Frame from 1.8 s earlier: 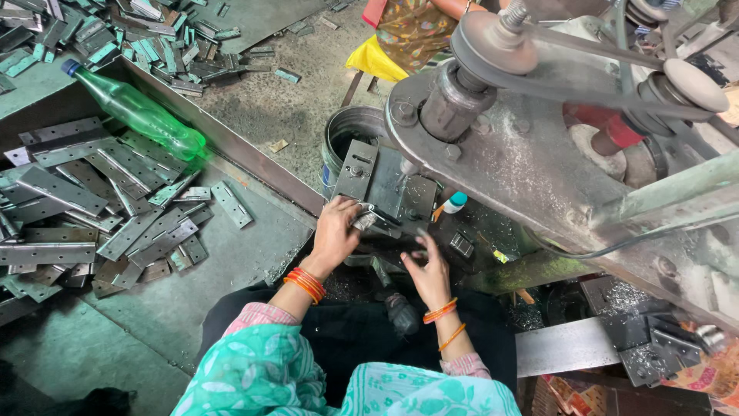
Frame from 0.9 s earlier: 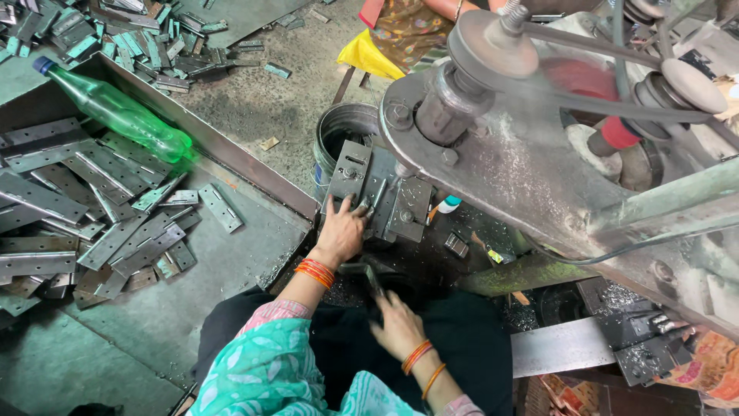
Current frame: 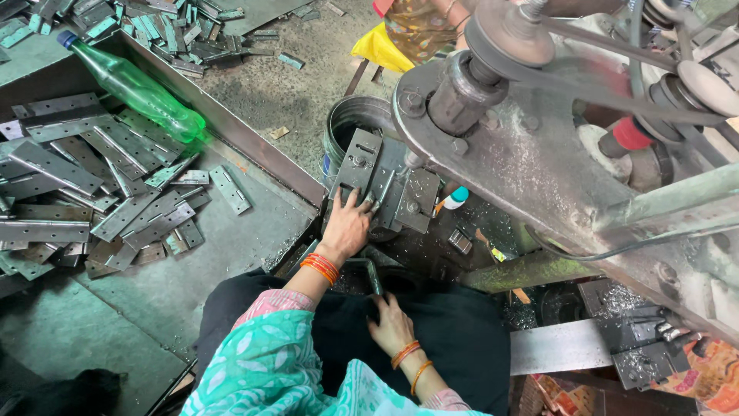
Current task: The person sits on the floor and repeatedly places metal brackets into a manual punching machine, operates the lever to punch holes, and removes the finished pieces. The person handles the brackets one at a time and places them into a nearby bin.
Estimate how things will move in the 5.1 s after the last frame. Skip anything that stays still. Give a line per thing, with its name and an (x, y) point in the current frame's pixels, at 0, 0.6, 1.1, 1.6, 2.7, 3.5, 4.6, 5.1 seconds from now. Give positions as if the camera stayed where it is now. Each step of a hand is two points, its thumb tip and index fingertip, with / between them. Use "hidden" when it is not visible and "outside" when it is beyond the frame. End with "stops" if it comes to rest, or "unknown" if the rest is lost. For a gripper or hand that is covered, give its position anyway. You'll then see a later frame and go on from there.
steel hinge with holes: (382, 194) (383, 185) (387, 187) (388, 175) (394, 164) hidden hidden hidden
bent metal lever with black grip: (376, 290) (376, 290) (372, 299) (369, 302) (380, 289) (383, 278) stops
left hand: (365, 224)/(370, 211) (368, 218)/(369, 206) (368, 219)/(371, 208) (375, 208)/(376, 202) (381, 203)/(377, 200) (212, 235)/(207, 225) (228, 277)/(221, 269) (221, 276)/(218, 266)
right hand: (368, 321)/(372, 295) (368, 319)/(372, 295) (361, 331)/(366, 303) (360, 333)/(363, 308) (373, 321)/(377, 295) (384, 296)/(390, 278) (382, 297)/(386, 281) (380, 298)/(384, 283)

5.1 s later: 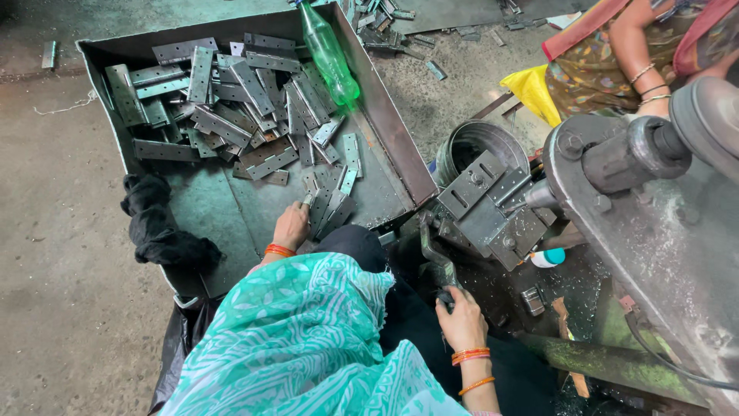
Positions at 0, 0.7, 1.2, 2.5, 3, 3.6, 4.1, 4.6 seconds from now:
steel hinge with holes: (312, 205) (290, 202) (292, 213) (443, 217) (470, 227) (480, 219) (488, 205) (487, 213)
bent metal lever with black grip: (446, 282) (449, 282) (451, 283) (448, 283) (447, 284) (428, 302) (437, 296) (436, 300)
left hand: (305, 218)/(306, 209) (284, 222)/(283, 210) (282, 219)/(275, 205) (429, 216)/(424, 176) (446, 262)/(448, 241) (448, 242)/(453, 233) (463, 226)/(465, 218) (462, 233)/(463, 226)
right hand: (439, 301)/(447, 289) (440, 300)/(449, 287) (442, 304)/(453, 288) (427, 305)/(438, 288) (428, 307)/(440, 288) (406, 329)/(419, 307) (418, 315)/(431, 297) (417, 320)/(430, 302)

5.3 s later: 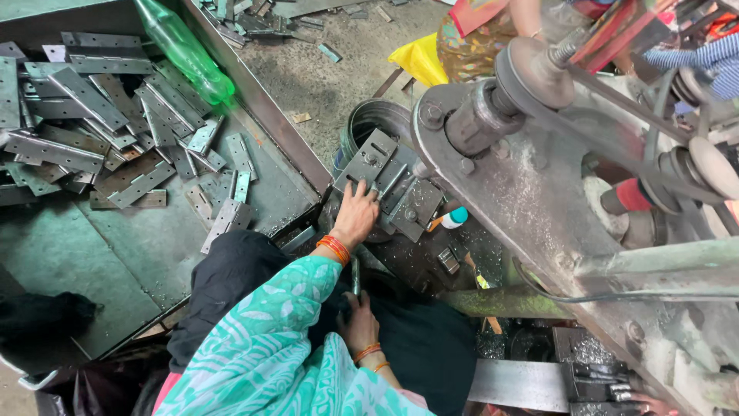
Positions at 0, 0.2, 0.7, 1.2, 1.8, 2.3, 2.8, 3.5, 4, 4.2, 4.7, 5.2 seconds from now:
steel hinge with holes: (391, 183) (390, 177) (396, 172) (397, 172) (366, 196) (389, 178) (378, 202) (408, 219) (378, 201) (381, 194) (385, 191) (385, 182)
bent metal lever with black grip: (356, 285) (360, 267) (360, 275) (350, 286) (362, 266) (362, 262) (363, 266) (369, 280) (369, 280) (361, 260) (362, 271) (358, 276)
left hand: (372, 213)/(371, 209) (376, 208)/(374, 206) (377, 204)/(376, 201) (381, 194)/(379, 188) (361, 219)/(362, 212) (373, 214)/(369, 198) (354, 226)/(359, 213) (385, 204)/(390, 196) (357, 237)/(361, 219) (356, 224)/(365, 208) (366, 213)/(366, 208) (368, 209)/(369, 202)
right hand: (339, 319)/(345, 296) (350, 296)/(359, 275) (347, 308)/(354, 282) (334, 316)/(340, 294) (347, 290)/(357, 271) (349, 288)/(358, 270) (348, 290)/(358, 272) (419, 233)/(428, 225) (367, 242)/(370, 218) (356, 284)/(367, 260) (349, 300)/(360, 275) (347, 308)/(356, 283)

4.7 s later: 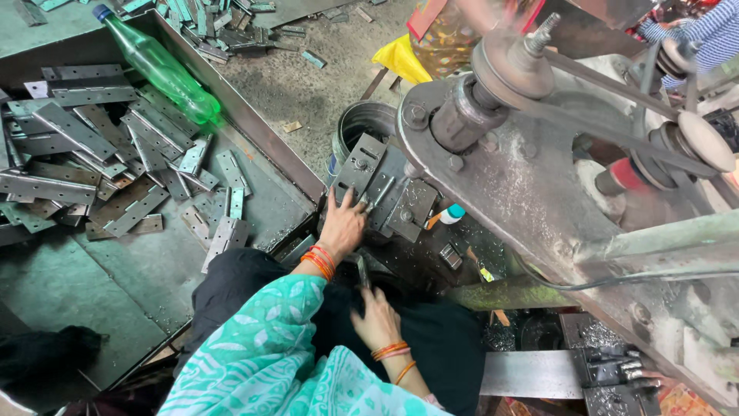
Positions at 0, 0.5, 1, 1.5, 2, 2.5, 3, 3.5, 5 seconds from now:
steel hinge with holes: (379, 196) (378, 188) (386, 180) (390, 171) hidden hidden hidden hidden hidden
steel hinge with holes: (226, 238) (226, 238) (226, 238) (226, 238) (228, 234) (229, 230) (245, 197) (373, 206) (379, 179)
left hand: (361, 221)/(361, 216) (363, 217)/(364, 209) (371, 211)/(371, 205) (374, 201)/(374, 197) (260, 201)/(262, 185) (241, 242)/(224, 221) (250, 194)/(236, 175) (366, 245)/(377, 217) (363, 225)/(366, 210)
right hand: (354, 311)/(362, 284) (352, 319)/(359, 292) (344, 325)/(350, 300) (343, 327)/(349, 301) (359, 296)/(365, 278) (361, 291)/(368, 275) (355, 294)/(361, 279) (353, 297)/(362, 279) (343, 324)/(348, 299)

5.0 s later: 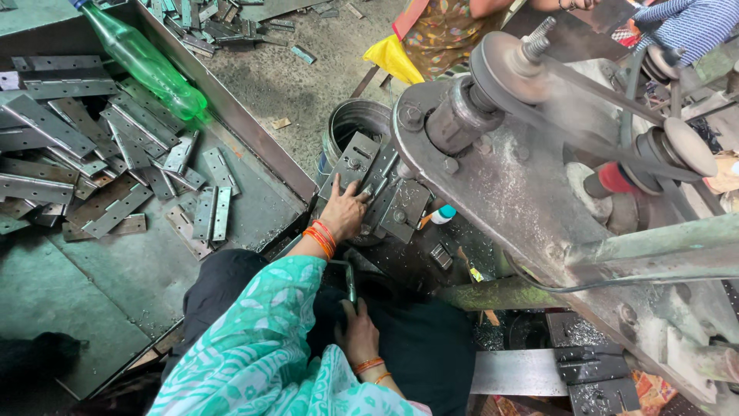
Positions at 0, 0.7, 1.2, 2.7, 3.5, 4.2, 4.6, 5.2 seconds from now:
steel hinge with holes: (379, 179) (376, 183) (378, 184) (375, 180) (385, 178) (384, 169) (386, 170) (368, 213)
bent metal lever with black grip: (351, 290) (354, 283) (355, 286) (354, 273) (357, 269) (356, 271) (351, 290) (358, 269)
left hand: (359, 225)/(363, 209) (362, 212)/(363, 201) (364, 210)/(364, 204) (363, 209)/(362, 205) (368, 205)/(370, 198) (374, 194)/(370, 189) (374, 193)/(371, 190) (352, 243)/(352, 231)
right hand: (336, 324)/(342, 299) (341, 315)/(350, 292) (342, 309)/(351, 290) (346, 300)/(353, 277) (351, 300)/(357, 279) (349, 302)/(358, 279) (338, 322)/(344, 298) (347, 293)/(355, 276)

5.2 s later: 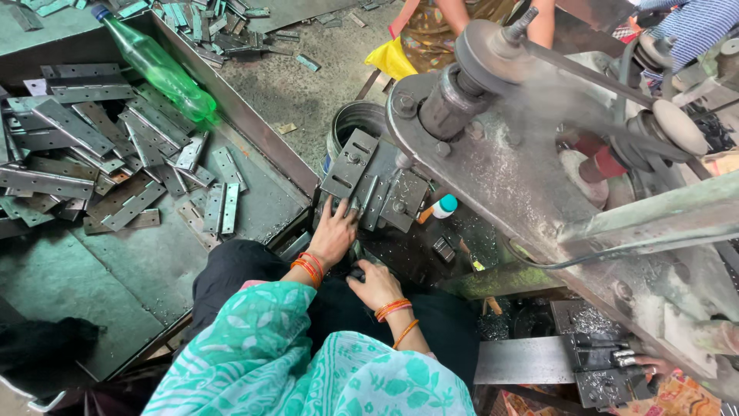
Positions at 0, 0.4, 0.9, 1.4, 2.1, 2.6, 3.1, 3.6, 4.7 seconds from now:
steel hinge with holes: (366, 201) (377, 226) (378, 199) (371, 193) (375, 179) (379, 172) (380, 160) (376, 160) hidden
bent metal lever with black grip: (358, 257) (370, 269) (370, 269) (359, 262) (352, 276) (353, 265) (351, 259) (350, 276) (363, 256)
left hand: (352, 233)/(352, 222) (354, 233)/(358, 216) (353, 204)/(351, 185) (352, 219)/(356, 210) (362, 201)/(360, 197) (366, 196)/(365, 193) (369, 185)/(367, 184) (355, 188)/(355, 184) (216, 219)/(198, 206)
right hand: (348, 280)/(356, 265) (385, 251)/(396, 234) (384, 232)/(386, 217) (352, 293)/(360, 268) (342, 310)/(349, 282) (346, 296)/(354, 273) (346, 291)/(351, 271) (340, 308)/(348, 279) (355, 276)/(361, 263)

